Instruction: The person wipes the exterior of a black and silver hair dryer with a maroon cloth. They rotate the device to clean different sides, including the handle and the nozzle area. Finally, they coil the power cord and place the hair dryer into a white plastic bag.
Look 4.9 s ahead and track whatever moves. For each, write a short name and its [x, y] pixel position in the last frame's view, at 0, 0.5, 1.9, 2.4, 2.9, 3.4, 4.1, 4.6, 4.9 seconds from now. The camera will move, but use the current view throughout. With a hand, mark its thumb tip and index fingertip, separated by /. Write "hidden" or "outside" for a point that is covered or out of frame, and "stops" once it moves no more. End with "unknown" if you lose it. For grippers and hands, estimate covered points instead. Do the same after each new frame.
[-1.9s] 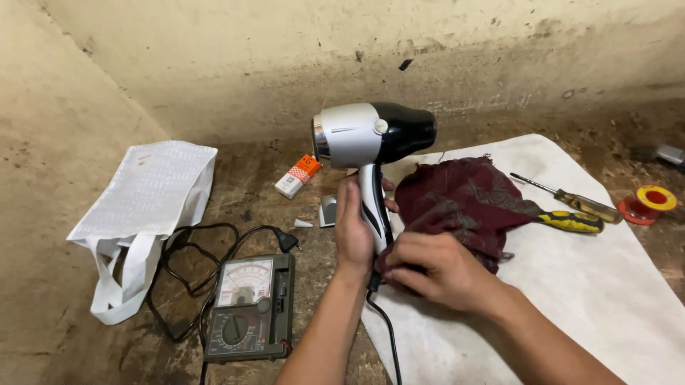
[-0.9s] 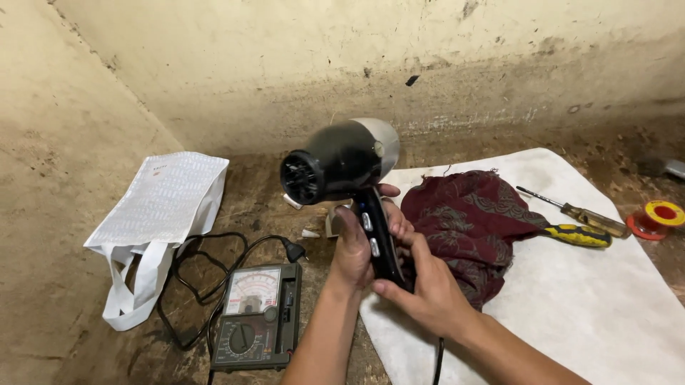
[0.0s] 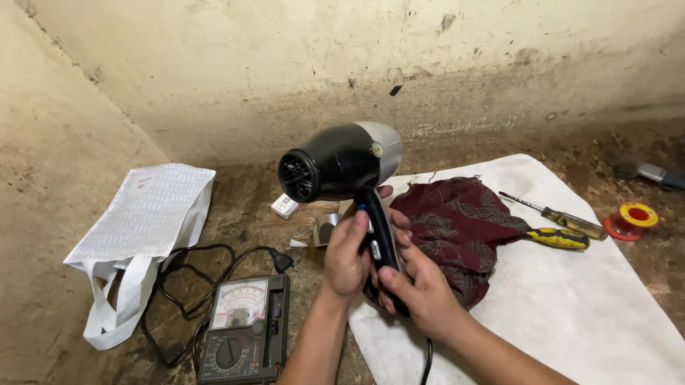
black and silver hair dryer: [347, 169] [348, 172] [382, 204] [404, 205] [398, 215] [394, 212] stops
maroon cloth: [455, 230] [455, 230] [459, 264] [431, 262] stops
small white glue cap: [298, 244] [298, 244] [298, 244] [298, 244] [294, 233] [465, 209] outside outside outside
left hand: [364, 213]/[388, 190] [369, 213]/[375, 209] [412, 224]/[387, 226] [375, 213]/[373, 222] [294, 240]/[292, 233] [455, 200]/[447, 186] [468, 218]/[469, 212] [476, 221]/[479, 217] [478, 221]/[480, 219]
right hand: [382, 272]/[373, 254] [374, 270]/[380, 236] [435, 213]/[445, 195] [413, 237]/[436, 238] [422, 230]/[435, 224] [456, 200]/[453, 197] outside outside outside

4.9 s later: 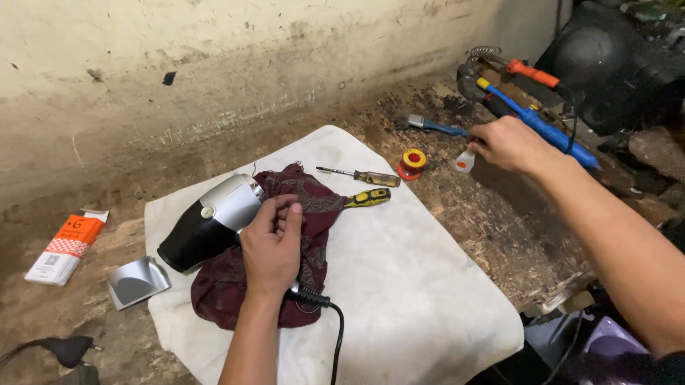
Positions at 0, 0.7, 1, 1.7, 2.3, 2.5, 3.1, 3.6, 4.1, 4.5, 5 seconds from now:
black and silver hair dryer: [212, 222] [218, 218] [207, 215] [220, 208] [226, 207] [229, 205] [219, 226] [219, 226] [219, 226] [224, 215] [238, 177]
maroon cloth: [257, 255] [257, 255] [272, 259] [285, 234] [293, 229] [293, 231] [290, 189] [280, 219] [290, 236] stops
silver nozzle attachment: [138, 281] [138, 281] [138, 281] [138, 281] [138, 281] [138, 281] [138, 281] [138, 281] [135, 275] [92, 241] [122, 250]
left hand: [295, 206]/[298, 202] [219, 206]/[189, 195] [191, 204]/[165, 201] [183, 207]/[184, 208] [195, 206]/[195, 207] [191, 208]/[193, 209] [348, 234]/[293, 174] [322, 216]/[259, 174] [153, 265]/[113, 262] [124, 256]/[54, 243] [28, 269]/[111, 250]
right hand: [471, 147]/[474, 146] [359, 152]/[360, 125] [277, 204]/[280, 197] [269, 187]/[278, 193] [259, 221]/[273, 218] [260, 204]/[264, 200] [297, 147]/[285, 165] [279, 183]/[265, 160] [258, 232]/[250, 220] [259, 255]/[275, 227] [261, 217]/[267, 212]

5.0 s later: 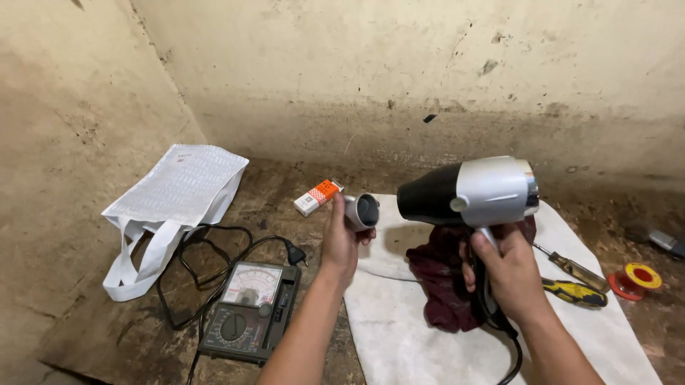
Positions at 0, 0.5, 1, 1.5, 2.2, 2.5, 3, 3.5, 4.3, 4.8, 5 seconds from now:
black and silver hair dryer: [469, 199] [438, 217] [438, 230] [442, 222] [448, 211] [450, 214] [453, 220] [448, 216] [425, 245] [437, 224] [448, 221]
silver nozzle attachment: [362, 211] [366, 221] [367, 231] [361, 224] [363, 219] [365, 223] [370, 228] [368, 224] [348, 219] [354, 215] [364, 212]
left hand: [334, 194]/[363, 207] [350, 200]/[369, 219] [356, 204]/[371, 229] [346, 209]/[364, 221] [367, 218]/[370, 210] [367, 213]/[373, 224] [364, 203]/[384, 231] [363, 205]/[379, 233] [357, 206]/[362, 212] [357, 213]/[353, 199] [331, 201]/[375, 193]
right hand: [474, 233]/[475, 234] [446, 250]/[447, 238] [441, 263]/[452, 284] [446, 258]/[449, 266] [458, 238]/[453, 271] [452, 246]/[452, 274] [457, 257]/[462, 276] [449, 251]/[455, 266] [419, 285]/[428, 290] [437, 249]/[425, 284] [437, 258]/[439, 264]

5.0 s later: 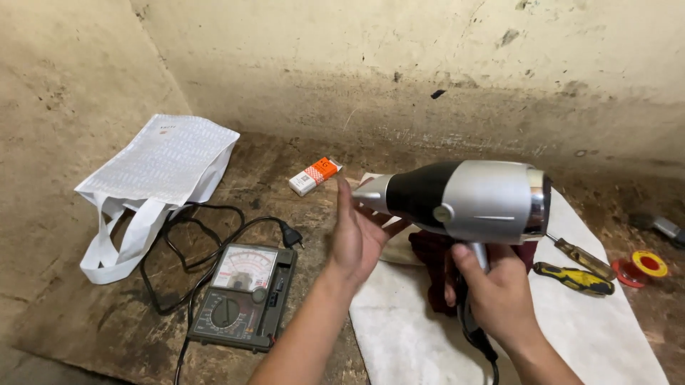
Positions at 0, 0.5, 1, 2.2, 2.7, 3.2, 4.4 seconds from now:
black and silver hair dryer: [467, 206] [452, 209] [429, 220] [458, 199] [443, 209] [458, 220] [486, 190]
silver nozzle attachment: [371, 194] [365, 194] [359, 208] [370, 201] [356, 212] [374, 191] [414, 175]
left hand: [338, 181]/[383, 173] [378, 197]/[365, 156] [350, 186]/[348, 186] [347, 174]/[386, 179] [340, 214]/[354, 198] [366, 190]/[374, 173] [448, 240]/[435, 241]
right hand: [454, 246]/[454, 252] [462, 230]/[433, 245] [428, 261]/[432, 276] [460, 232]/[457, 255] [456, 236]/[428, 252] [440, 261]/[443, 241] [489, 214]/[466, 221]

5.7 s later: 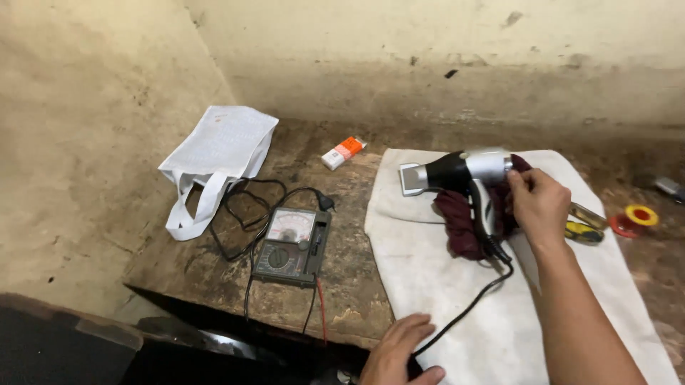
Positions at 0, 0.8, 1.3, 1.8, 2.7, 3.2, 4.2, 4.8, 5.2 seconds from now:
black power cord: [466, 308] [466, 308] [487, 327] [561, 281] [567, 283] [552, 297] [558, 298] [563, 287] [556, 274]
left hand: [439, 367]/[431, 326] outside [483, 353]/[473, 348] [515, 196]/[528, 208] [549, 239]/[558, 249] [568, 216]/[561, 244] [547, 190]/[542, 200] [545, 204]/[587, 232] [540, 204]/[542, 208]
right hand: [518, 178]/[514, 190] [585, 352]/[564, 329] [527, 359]/[506, 335] outside [557, 278]/[548, 266] [642, 309]/[640, 332] [653, 384]/outside [554, 202]/[562, 205] [570, 310]/[552, 330]

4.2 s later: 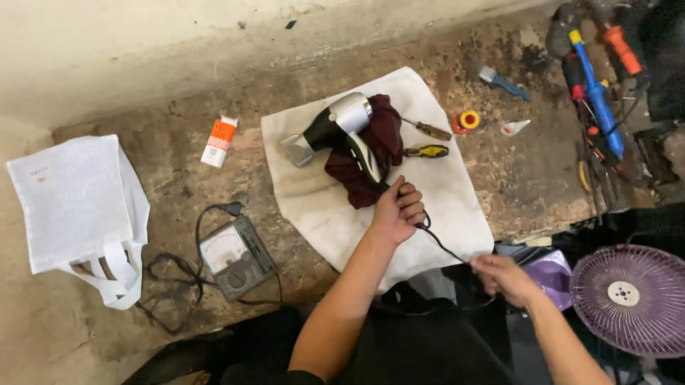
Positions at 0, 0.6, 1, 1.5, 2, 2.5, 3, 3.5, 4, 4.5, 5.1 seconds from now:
black power cord: [425, 227] [419, 224] [414, 215] [405, 212] [414, 219] [413, 213] [416, 211] [416, 210] [412, 226] [402, 199] [408, 207]
left hand: [405, 178]/[403, 194] [406, 175]/[435, 186] [403, 165]/[405, 175] [414, 174]/[413, 196] [406, 175]/[414, 189] [422, 169]/[422, 189] [407, 162]/[414, 173] [401, 151]/[405, 164] [399, 164]/[421, 195] [381, 133]/[388, 148] [397, 158]/[418, 191]
right hand: [471, 263]/[478, 271] [411, 186]/[417, 183] [429, 264]/[423, 273] [443, 192]/[442, 201] [423, 242]/[415, 243] [463, 218]/[468, 233] [414, 251]/[409, 254] [491, 281]/[495, 300] [416, 177]/[411, 176] [469, 311]/[459, 325] [412, 155]/[417, 164]

